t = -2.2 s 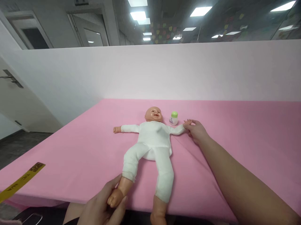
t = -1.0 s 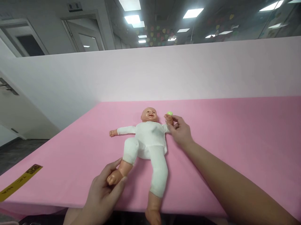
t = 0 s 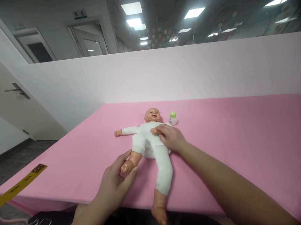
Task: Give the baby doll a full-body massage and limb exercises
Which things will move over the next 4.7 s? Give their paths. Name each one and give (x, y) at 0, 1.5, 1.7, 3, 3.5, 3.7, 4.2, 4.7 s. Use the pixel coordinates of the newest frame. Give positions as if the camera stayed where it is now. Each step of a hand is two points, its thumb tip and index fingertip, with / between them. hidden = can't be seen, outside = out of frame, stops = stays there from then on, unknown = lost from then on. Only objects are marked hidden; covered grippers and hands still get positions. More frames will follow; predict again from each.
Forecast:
left hand: (135, 167)/(132, 152) (124, 182)/(123, 167) (131, 167)/(127, 154) (125, 188)/(126, 173) (143, 152)/(141, 142) (144, 150)/(142, 140) (125, 184)/(124, 167) (127, 187)/(126, 169)
right hand: (161, 133)/(156, 129) (180, 120)/(185, 113) (166, 130)/(163, 124) unknown

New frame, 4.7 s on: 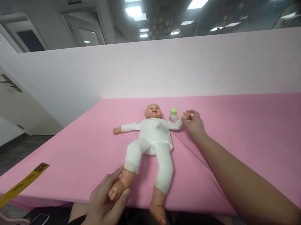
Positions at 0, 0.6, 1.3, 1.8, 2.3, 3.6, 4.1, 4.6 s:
left hand: (125, 187)/(124, 167) (146, 143)/(142, 134) (124, 192)/(127, 173) (130, 207)/(129, 179) (140, 204)/(141, 188) (129, 125)/(123, 123) (131, 121)/(128, 121) (132, 119)/(128, 119)
right hand: (182, 120)/(190, 112) (161, 134)/(155, 133) (185, 118)/(190, 114) (187, 121)/(188, 121) (185, 121)/(187, 121) (177, 181)/(175, 161) (162, 205)/(156, 184) (169, 197)/(176, 176)

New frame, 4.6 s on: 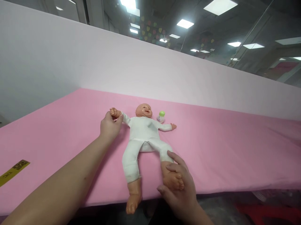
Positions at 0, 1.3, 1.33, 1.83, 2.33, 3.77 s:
left hand: (122, 116)/(118, 115) (119, 116)/(119, 115) (119, 116)/(118, 116) (126, 117)/(123, 113) (138, 127)/(140, 117) (133, 120)/(131, 115)
right hand: (159, 185)/(167, 167) (166, 187)/(166, 171) (165, 188)/(164, 173) (166, 173)/(165, 161) (152, 146)/(151, 134) (157, 158)/(155, 145)

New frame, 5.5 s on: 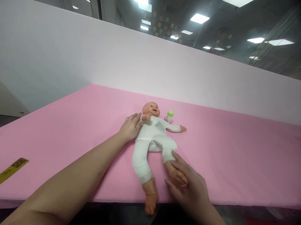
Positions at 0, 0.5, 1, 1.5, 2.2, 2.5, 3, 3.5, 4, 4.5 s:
left hand: (142, 120)/(142, 114) (146, 126)/(145, 115) (133, 114)/(133, 116) (132, 117)/(131, 116) (142, 124)/(146, 116) (137, 119)/(138, 114) (130, 117)/(128, 115) (139, 128)/(146, 116) (141, 126)/(146, 115) (132, 115)/(130, 115)
right hand: (172, 176)/(172, 162) (163, 151)/(163, 138) (170, 180)/(168, 166) (171, 189)/(164, 173) (161, 149)/(159, 135) (167, 160)/(166, 146) (169, 190)/(165, 174) (169, 160)/(165, 147) (166, 153)/(162, 141) (177, 193)/(171, 178)

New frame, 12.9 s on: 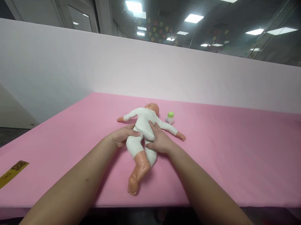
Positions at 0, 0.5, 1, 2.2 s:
left hand: (142, 134)/(147, 128) (145, 143)/(151, 131) (148, 137)/(145, 134) (145, 136)/(144, 141)

